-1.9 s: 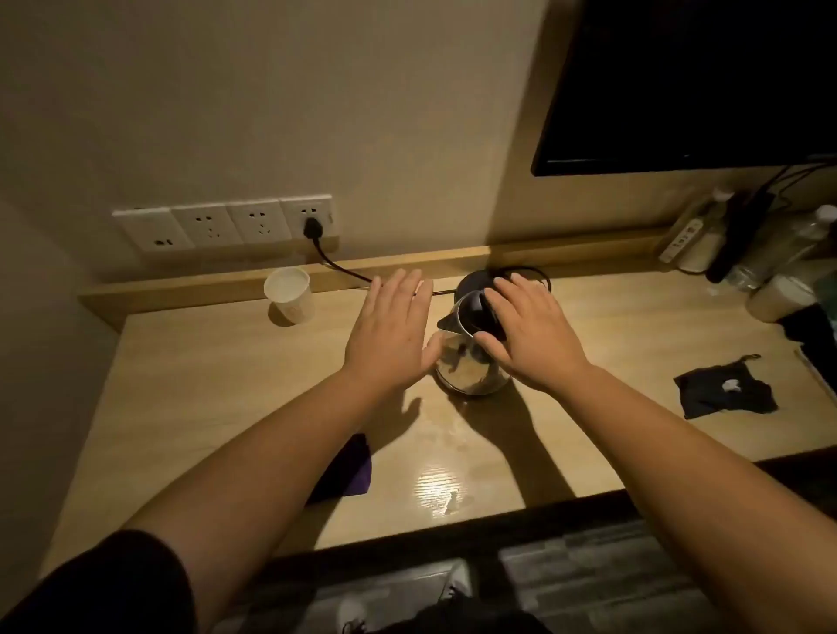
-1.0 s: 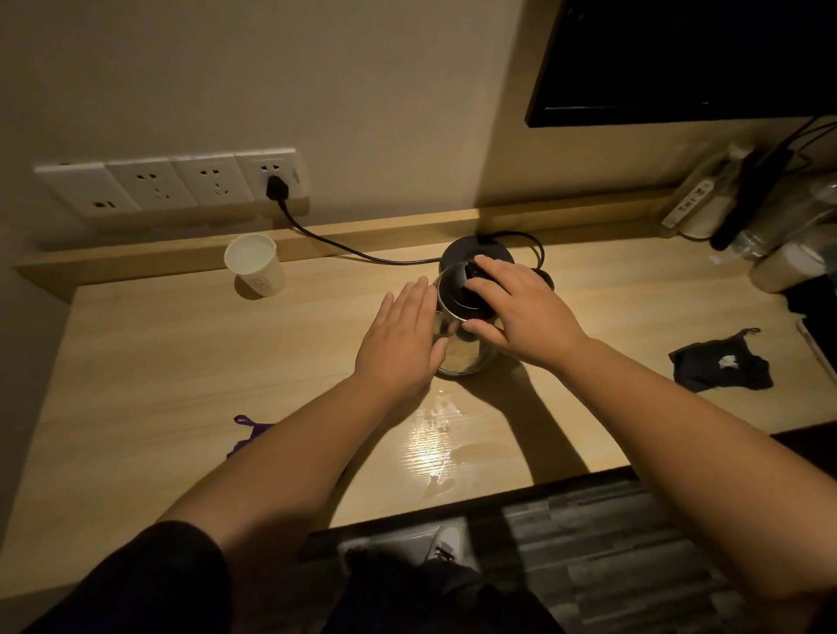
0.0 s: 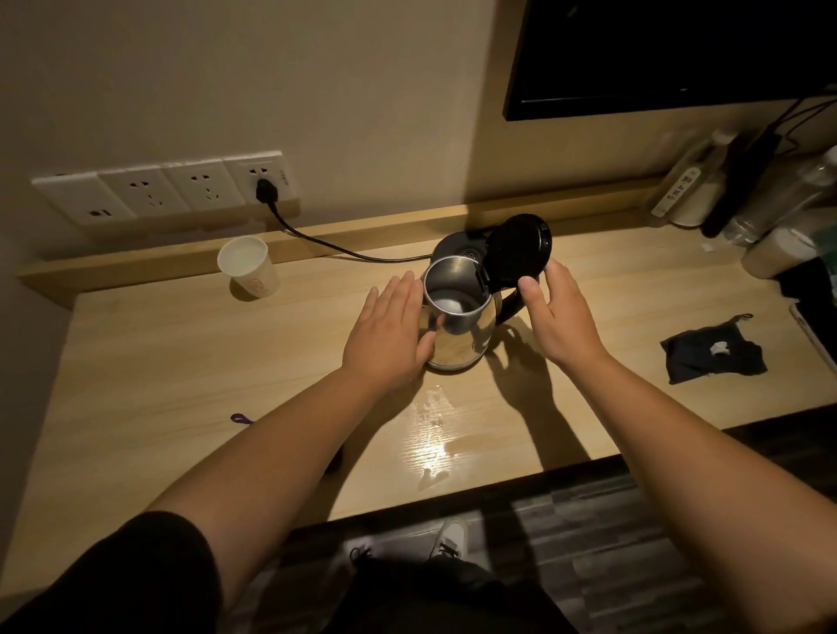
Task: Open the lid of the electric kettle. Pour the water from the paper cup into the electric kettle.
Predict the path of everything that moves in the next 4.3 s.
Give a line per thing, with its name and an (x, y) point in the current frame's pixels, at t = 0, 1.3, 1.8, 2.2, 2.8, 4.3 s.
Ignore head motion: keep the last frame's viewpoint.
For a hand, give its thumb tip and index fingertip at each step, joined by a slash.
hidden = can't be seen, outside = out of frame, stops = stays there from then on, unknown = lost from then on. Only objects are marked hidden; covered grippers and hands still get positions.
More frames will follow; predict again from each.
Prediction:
white paper cup: (249, 265) (249, 265) (249, 265) (249, 265) (246, 260) (389, 236)
left hand: (434, 325)/(419, 275) (240, 347)/(210, 309) (237, 305)/(198, 274) (271, 298)/(224, 266) (269, 267)/(236, 256) (390, 269)/(386, 210)
right hand: (523, 279)/(520, 268) (283, 343)/(296, 306) (290, 329)/(307, 300) (335, 366)/(368, 340) stops

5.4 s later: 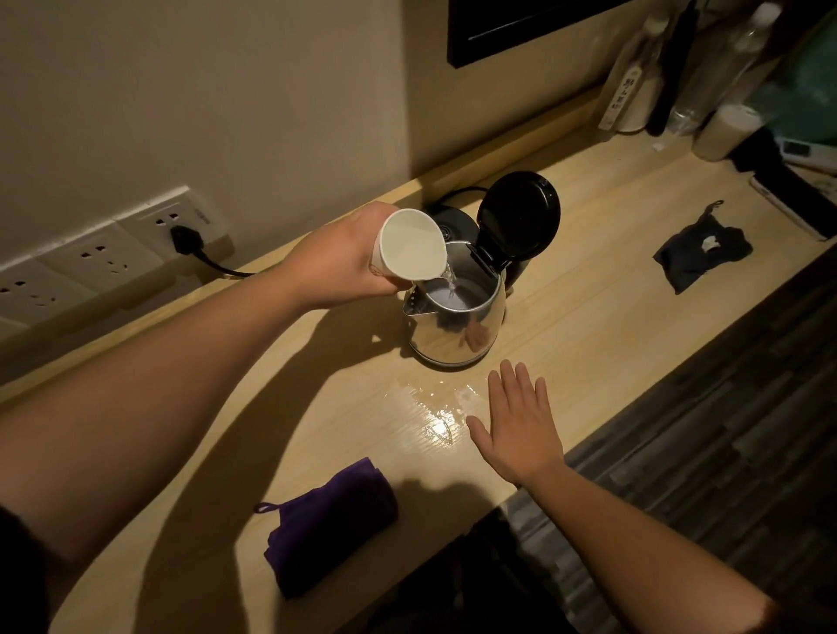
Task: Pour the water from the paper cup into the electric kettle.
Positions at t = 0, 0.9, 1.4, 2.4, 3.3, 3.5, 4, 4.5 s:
left hand: (407, 285)/(404, 213) (404, 287)/(408, 215) (403, 288)/(411, 214) (409, 285)/(419, 210) (410, 281)/(427, 209) stops

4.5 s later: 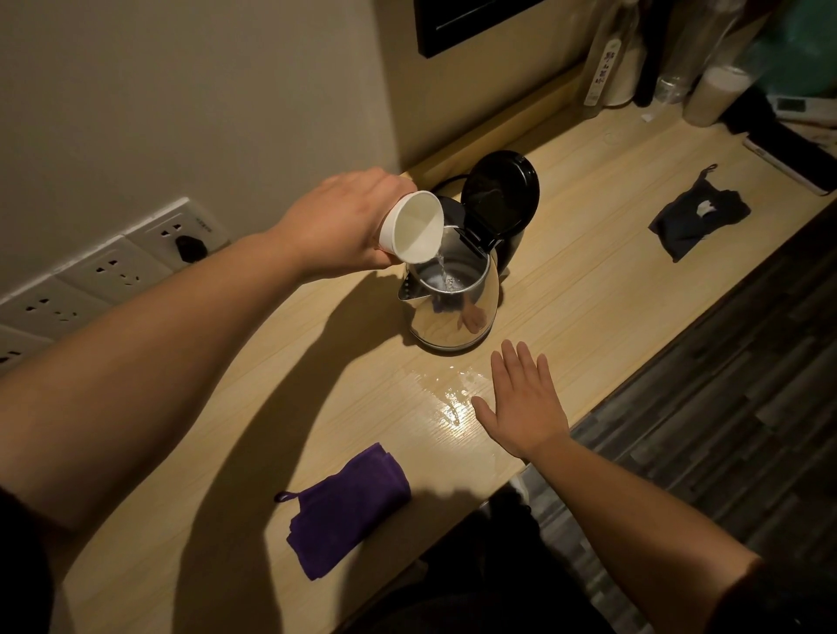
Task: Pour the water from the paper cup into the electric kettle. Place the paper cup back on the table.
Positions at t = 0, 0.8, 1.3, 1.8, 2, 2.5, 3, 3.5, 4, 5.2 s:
white paper cup: (412, 227) (414, 226) (419, 227) (423, 225) (424, 224) (428, 226) (391, 201) (217, 411) (206, 366) (218, 330)
left hand: (402, 264)/(413, 195) (401, 268)/(416, 191) (403, 269)/(421, 191) (409, 264)/(426, 185) (409, 263)/(429, 184) (419, 268)/(438, 186) (408, 247)/(385, 166) (251, 428)/(192, 401) (223, 385)/(182, 354) (218, 369)/(156, 353)
right hand: (475, 394)/(497, 350) (476, 394)/(498, 351) (475, 394)/(497, 351) (475, 394)/(497, 351) (475, 393)/(496, 350) (476, 394)/(497, 352) (477, 393)/(496, 355) (253, 396)/(238, 383) (228, 347)/(218, 344) (243, 309)/(250, 296)

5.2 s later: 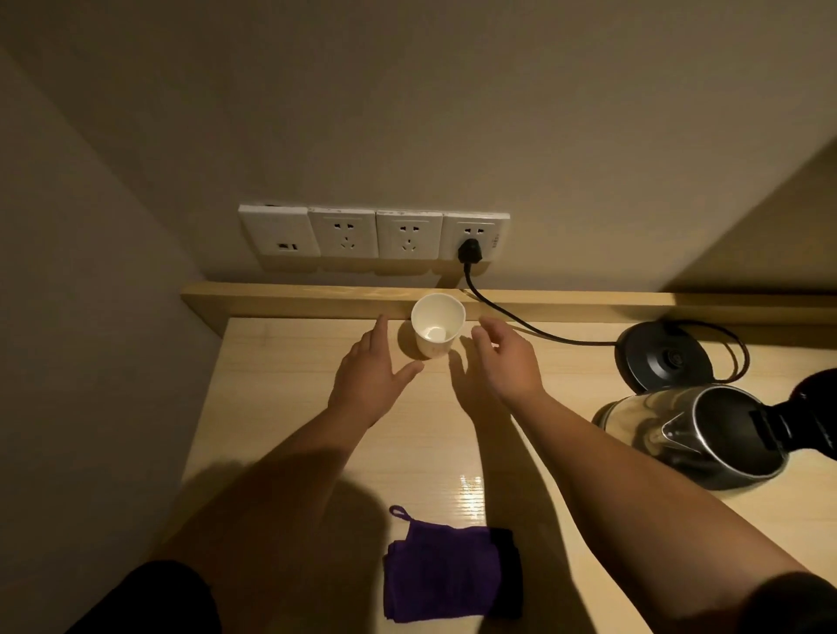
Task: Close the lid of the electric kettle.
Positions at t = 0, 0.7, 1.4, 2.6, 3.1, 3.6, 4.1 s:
left hand: (419, 360)/(381, 313) (470, 455)/(449, 391) (673, 514)/(647, 439) (674, 487)/(689, 414) (672, 486)/(687, 416) (680, 481)/(692, 413) (681, 483)/(689, 414)
right hand: (477, 328)/(479, 316) (514, 466)/(523, 414) (767, 553)/(766, 497) (798, 419)/(779, 377) (719, 452)/(713, 416) stops

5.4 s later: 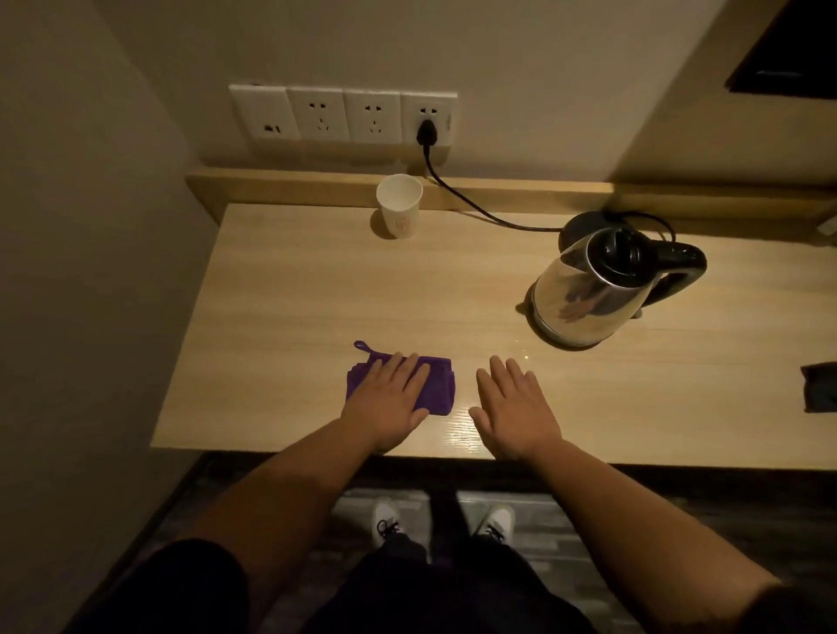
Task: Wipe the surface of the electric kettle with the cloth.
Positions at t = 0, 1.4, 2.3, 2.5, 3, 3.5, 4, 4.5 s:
steel electric kettle: (599, 288) (585, 283) (559, 308) (562, 310) (550, 309) (546, 308) (534, 307) (538, 303)
purple cloth: (403, 383) (467, 320) (520, 272) (577, 267) (590, 267) (535, 247) (582, 266) (534, 258)
left hand: (429, 404)/(424, 359) (463, 327)/(455, 304) (514, 279)/(500, 247) (560, 280)/(555, 248) (584, 289)/(581, 253) (526, 249)/(525, 242) (574, 293)/(566, 268) (518, 268)/(516, 244)
right hand: (473, 406)/(481, 370) (629, 218)/(652, 227) (573, 240)/(571, 202) (585, 244)/(588, 207) (589, 242)/(594, 211) (587, 239)/(593, 206) (593, 239)/(587, 225) (596, 245)/(590, 235)

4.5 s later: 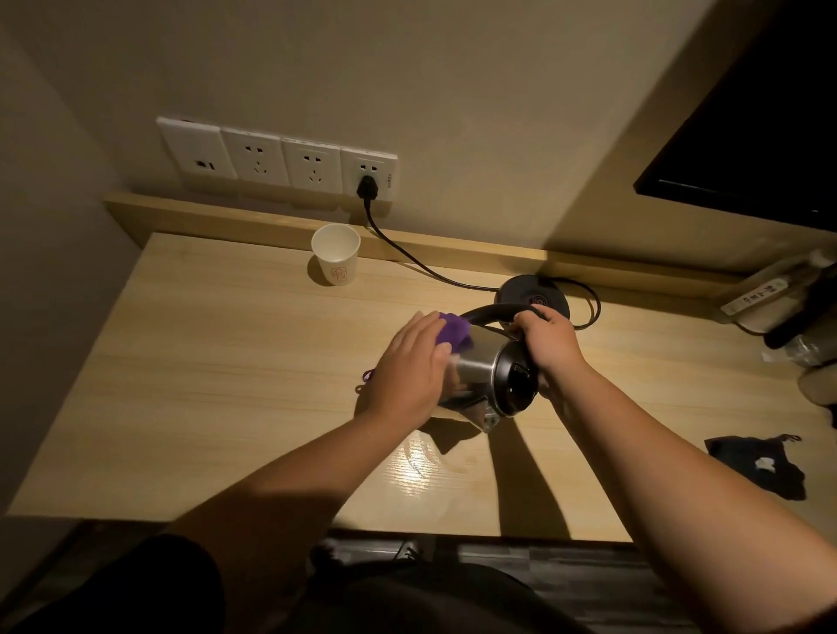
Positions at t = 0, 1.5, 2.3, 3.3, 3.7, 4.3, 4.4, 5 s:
steel electric kettle: (464, 369) (469, 362) (462, 374) (461, 359) (451, 347) (461, 350) (459, 351) (462, 340)
purple cloth: (451, 335) (392, 356) (411, 336) (412, 434) (381, 448) (363, 408) (365, 403) (388, 364)
left hand: (440, 339)/(441, 313) (383, 379)/(384, 344) (425, 300)/(423, 330) (411, 420)/(402, 387) (386, 414)/(388, 390) (366, 377)/(363, 355) (369, 371)/(366, 353) (391, 331)/(387, 310)
right hand: (518, 320)/(514, 308) (528, 325)/(525, 330) (514, 318)/(520, 294) (524, 316)/(535, 307) (509, 306)/(514, 311) (538, 315)/(555, 320) (501, 331)/(518, 298) (519, 320)/(515, 352)

